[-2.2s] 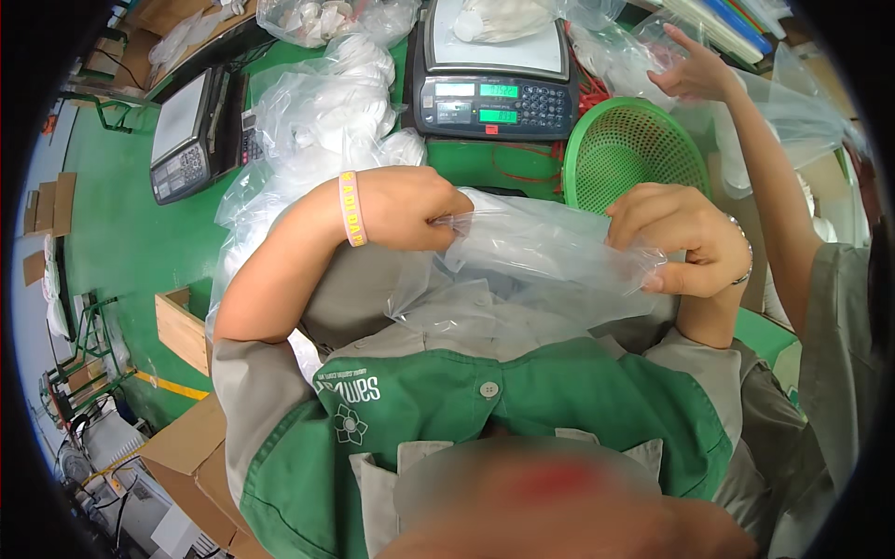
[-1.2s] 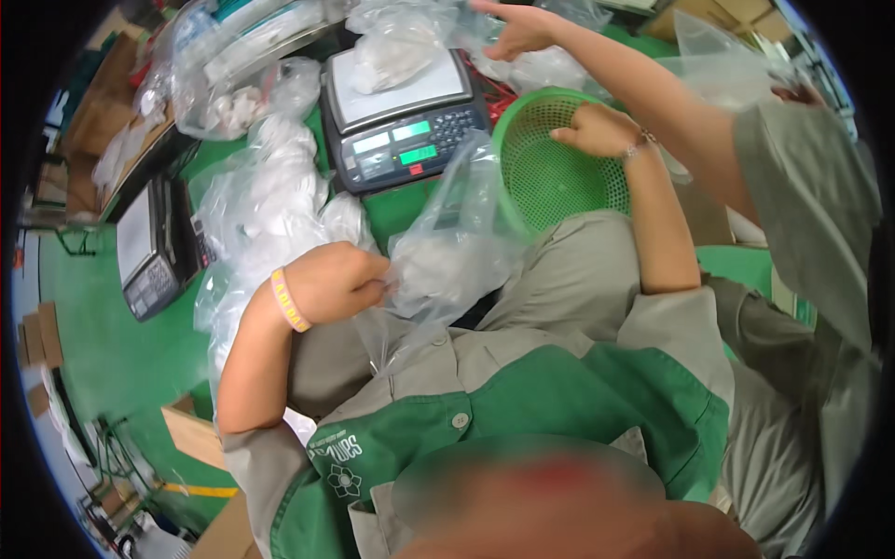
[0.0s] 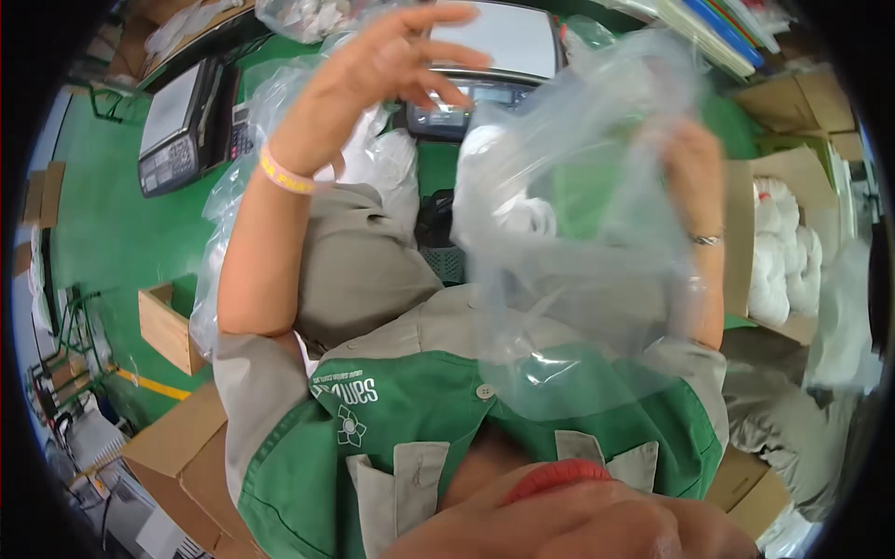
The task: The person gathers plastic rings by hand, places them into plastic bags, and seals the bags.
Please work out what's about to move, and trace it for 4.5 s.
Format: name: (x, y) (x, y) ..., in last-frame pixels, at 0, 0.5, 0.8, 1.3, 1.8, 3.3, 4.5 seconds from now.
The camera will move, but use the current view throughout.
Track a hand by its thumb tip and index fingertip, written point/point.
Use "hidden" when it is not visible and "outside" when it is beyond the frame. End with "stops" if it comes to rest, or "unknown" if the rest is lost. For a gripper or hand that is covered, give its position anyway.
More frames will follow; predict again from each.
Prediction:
clear plastic bag of white rings: (566, 224) (647, 88) (564, 13) (513, 11) (506, 23) (510, 28) (621, 184)
left hand: (417, 47)/(468, 29) (364, 41)/(386, 23) (436, 119)/(441, 101) (421, 119)/(428, 101) (419, 121)/(421, 105) (413, 117)/(416, 102) (314, 258)/(264, 225)
right hand: (662, 145)/(650, 142) outside outside outside (618, 9)/(613, 5) (604, 7)/outside (655, 125)/(643, 81)

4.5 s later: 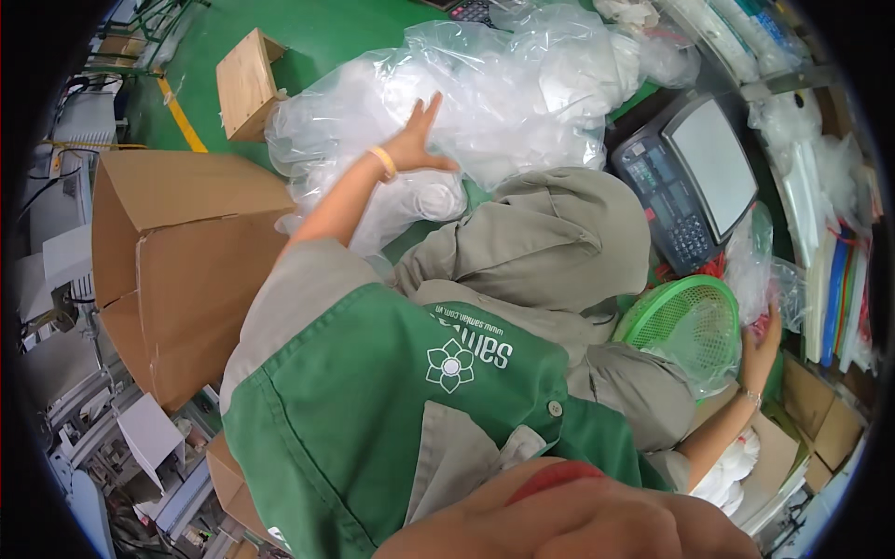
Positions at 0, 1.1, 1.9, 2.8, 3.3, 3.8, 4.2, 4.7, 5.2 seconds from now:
clear plastic bag of white rings: (510, 112) (690, 191) (724, 337) (748, 330) (739, 320) (713, 345) (671, 340) (681, 301) (688, 291)
left hand: (454, 162)/(439, 92) (617, 125)/(625, 113) (730, 165)/(708, 129) (685, 285)/(733, 249) (717, 281)/(690, 267) (702, 329)/(738, 318) (737, 329)/(731, 305) (736, 274)/(732, 258) (718, 240)/(748, 251)
right hand: (747, 335)/(770, 305) (828, 225)/(826, 225) (771, 405)/(779, 426) (822, 346)/(822, 341) (819, 337)/(811, 340) (733, 337)/(755, 331) (752, 298)/(730, 297) (702, 320)/(735, 302) (707, 277)/(715, 258)

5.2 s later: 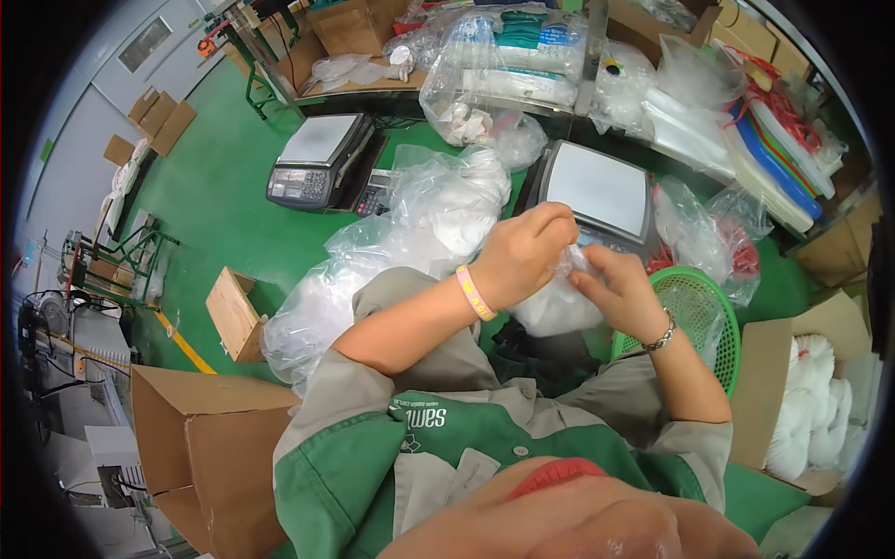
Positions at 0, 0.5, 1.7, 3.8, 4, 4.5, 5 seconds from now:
clear plastic bag of white rings: (557, 302) (543, 335) (559, 333) (591, 270) (562, 291) (585, 300) (592, 346)
left hand: (556, 250)/(569, 236) (574, 268)/(559, 252) (587, 307)/(588, 286) (548, 268)/(574, 234) (540, 248)/(553, 215) (574, 252)/(587, 241) (612, 308)/(614, 305)
right hand: (578, 280)/(576, 262) (594, 254)/(581, 264) (608, 295)/(625, 299) (642, 321)/(669, 230) (570, 362)/(635, 250) (570, 348)/(610, 261) (576, 325)/(571, 293)

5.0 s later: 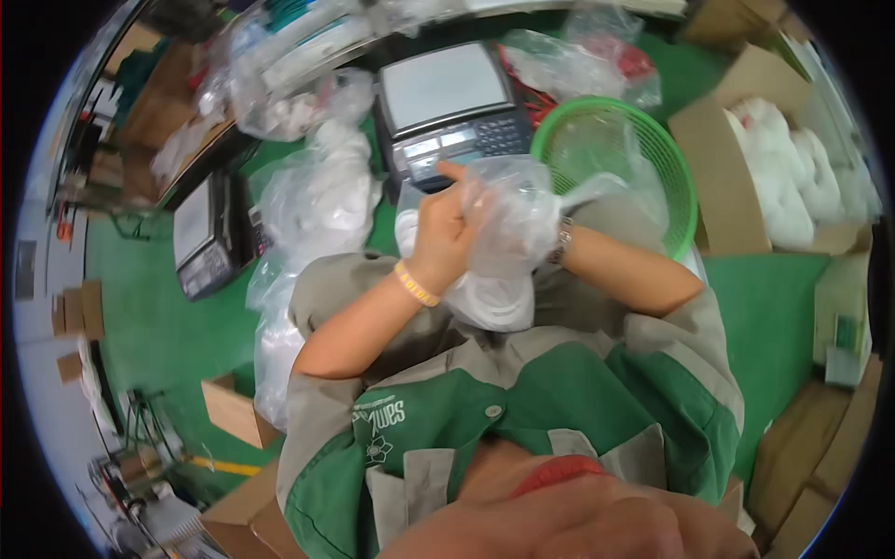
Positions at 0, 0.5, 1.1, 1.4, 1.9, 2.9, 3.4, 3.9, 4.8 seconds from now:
clear plastic bag of white rings: (489, 245) (794, 214) hidden hidden hidden hidden hidden hidden hidden
clear plastic bag of white rings: (319, 193) (319, 193) (316, 211) (314, 183) (409, 195) (364, 243) (354, 235) (436, 261) (447, 270)
left hand: (479, 199)/(482, 193) (303, 177)/(293, 130) (296, 224)/(280, 223) (298, 111)/(291, 104) (289, 162)/(293, 150) (261, 247)/(265, 262) (157, 315)/(163, 233) (440, 219)/(439, 204) (454, 255)/(445, 231)
right hand: (462, 236)/(436, 211) (727, 144)/(736, 128) (823, 230)/(822, 163) (417, 200)/(380, 154) (448, 151)/(447, 135) (470, 215)/(455, 188) (517, 61)/(500, 69) (426, 183)/(423, 149) (449, 199)/(417, 190)

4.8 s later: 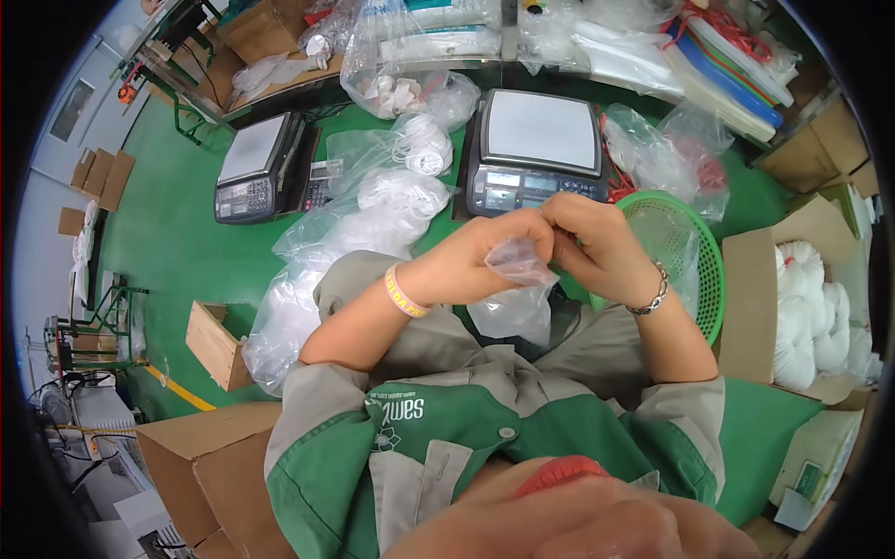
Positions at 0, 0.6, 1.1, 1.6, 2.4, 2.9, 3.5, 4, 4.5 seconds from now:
clear plastic bag of white rings: (513, 298) (500, 294) (478, 246) (500, 293) (511, 263) (512, 246) (474, 295) (825, 175) hidden
left hand: (536, 288)/(538, 263) (517, 235)/(508, 217) (509, 218)/(497, 202) (501, 231)/(493, 212) (411, 266)/(403, 247) (510, 200)/(508, 171) (545, 339)/(563, 288) (363, 172)/(358, 144) (334, 229)/(329, 221)
right hand: (551, 236)/(530, 216) (550, 199)/(544, 215) (530, 247)/(522, 211) (522, 248)/(515, 251) (604, 234)/(617, 258) (538, 314)/(566, 146) (487, 340)/(463, 298) (851, 254)/(857, 231) unknown

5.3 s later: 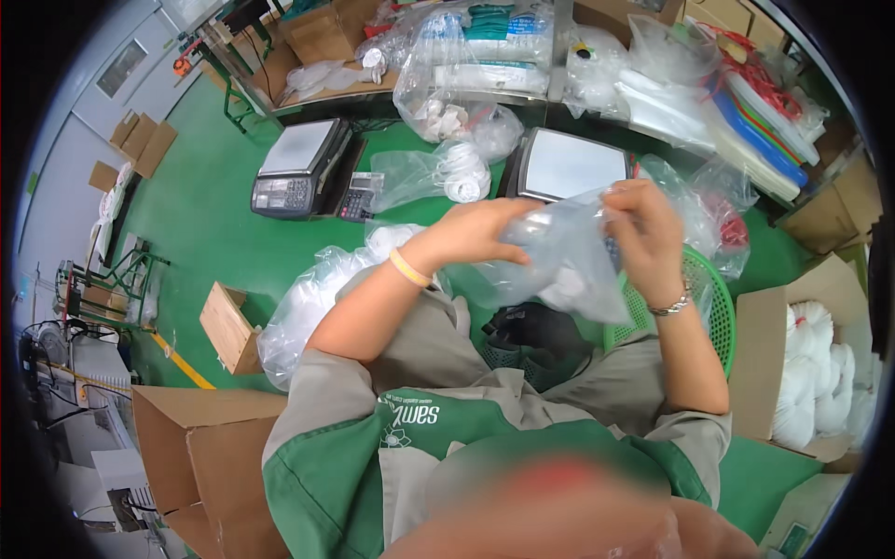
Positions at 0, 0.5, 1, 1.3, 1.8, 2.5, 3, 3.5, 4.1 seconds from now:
clear plastic bag of white rings: (559, 263) (598, 233) (529, 254) (508, 242) (548, 217) (533, 260) (555, 313) (529, 299) (541, 290)
left hand: (519, 245)/(527, 213) (465, 167)/(485, 144) (444, 161)/(469, 132) (457, 197)/(485, 153) (449, 143)/(447, 142) (404, 125)/(431, 141) (585, 268)/(594, 261) (573, 229)/(562, 222) (552, 245)/(556, 230)
right hand: (610, 211)/(610, 205) (738, 201)/(732, 191) (667, 217)/(677, 216) (648, 227)/(651, 189) (668, 200)/(678, 206) (718, 208)/(709, 210) (577, 250)/(568, 220) (610, 217)/(606, 226) (564, 266)/(565, 234)

